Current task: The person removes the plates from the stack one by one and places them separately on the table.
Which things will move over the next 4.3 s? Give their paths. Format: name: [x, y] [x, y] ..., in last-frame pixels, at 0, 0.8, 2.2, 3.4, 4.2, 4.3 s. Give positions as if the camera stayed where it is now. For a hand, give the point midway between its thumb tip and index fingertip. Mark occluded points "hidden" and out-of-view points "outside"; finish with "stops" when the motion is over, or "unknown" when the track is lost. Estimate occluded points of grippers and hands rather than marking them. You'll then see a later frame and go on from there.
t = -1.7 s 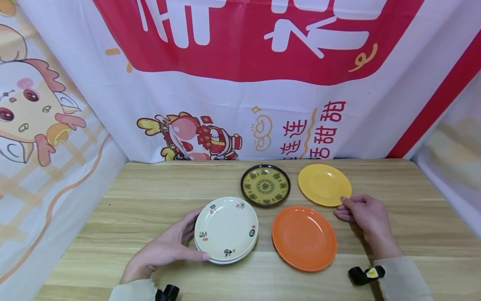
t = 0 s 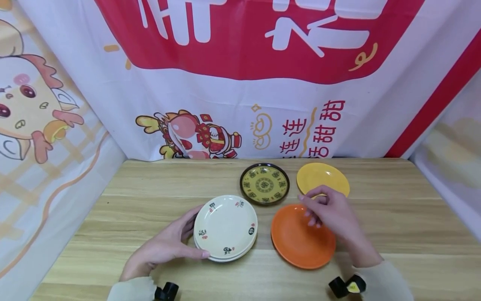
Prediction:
right hand: [298, 196] [248, 218] stops

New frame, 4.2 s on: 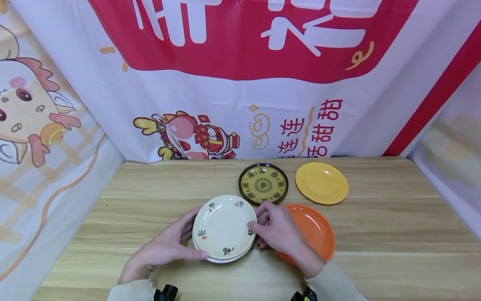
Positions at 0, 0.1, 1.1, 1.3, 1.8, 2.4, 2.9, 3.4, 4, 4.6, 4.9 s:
cream plate with printed characters: [225, 227] [225, 227] [226, 228] [227, 228] [228, 227] [230, 227] [229, 227] [231, 222] [233, 217] [246, 215] [257, 211]
right hand: [248, 221] [248, 220] [248, 219] [248, 218] [250, 215] [250, 214] [250, 214] [252, 210] [254, 206] [269, 206] [279, 206]

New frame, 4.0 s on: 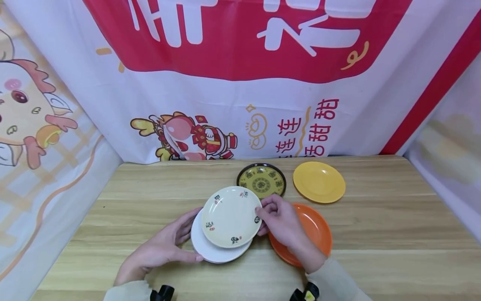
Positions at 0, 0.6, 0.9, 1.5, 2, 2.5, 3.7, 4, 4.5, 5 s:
cream plate with printed characters: [232, 217] [244, 215] [254, 211] [276, 210] [298, 209] [318, 204] [365, 190] [375, 190] [385, 190] [384, 187]
right hand: [252, 206] [267, 206] [277, 206] [301, 208] [322, 210] [341, 208] [383, 201] [394, 201] [402, 200] [400, 199]

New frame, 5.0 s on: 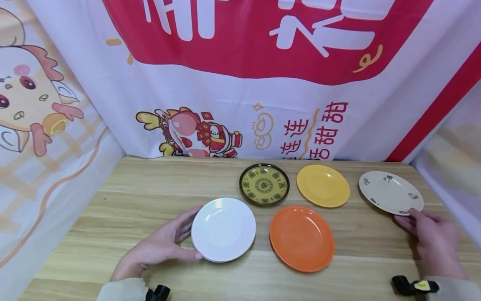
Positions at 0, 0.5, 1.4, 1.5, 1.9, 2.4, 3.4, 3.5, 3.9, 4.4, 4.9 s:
right hand: [406, 206] [404, 205] [404, 207] [403, 207] [382, 200] [343, 197] [261, 218] [257, 219] [249, 222] stops

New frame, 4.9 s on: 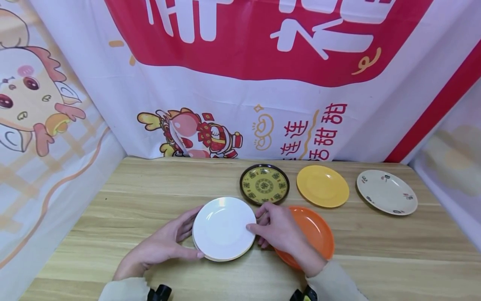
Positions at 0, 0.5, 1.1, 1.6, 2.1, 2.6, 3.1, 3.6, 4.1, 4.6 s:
plain white plate: [225, 228] [226, 228] [228, 229] [232, 228] [235, 226] [236, 224] [237, 221] [245, 219] [254, 218] [265, 219]
right hand: [247, 222] [248, 223] [250, 222] [253, 218] [257, 212] [258, 211] [260, 211] [269, 211] [279, 211] [289, 213]

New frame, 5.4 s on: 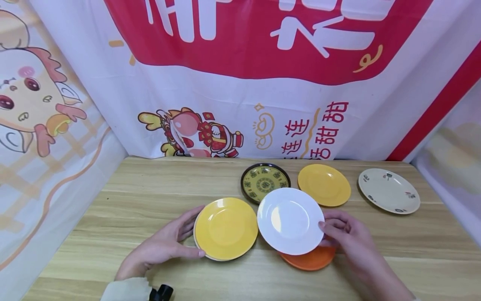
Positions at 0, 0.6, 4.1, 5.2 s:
plain white plate: [291, 221] [312, 220] [384, 248] [385, 248]
right hand: [314, 219] [337, 222] [413, 263] [420, 246]

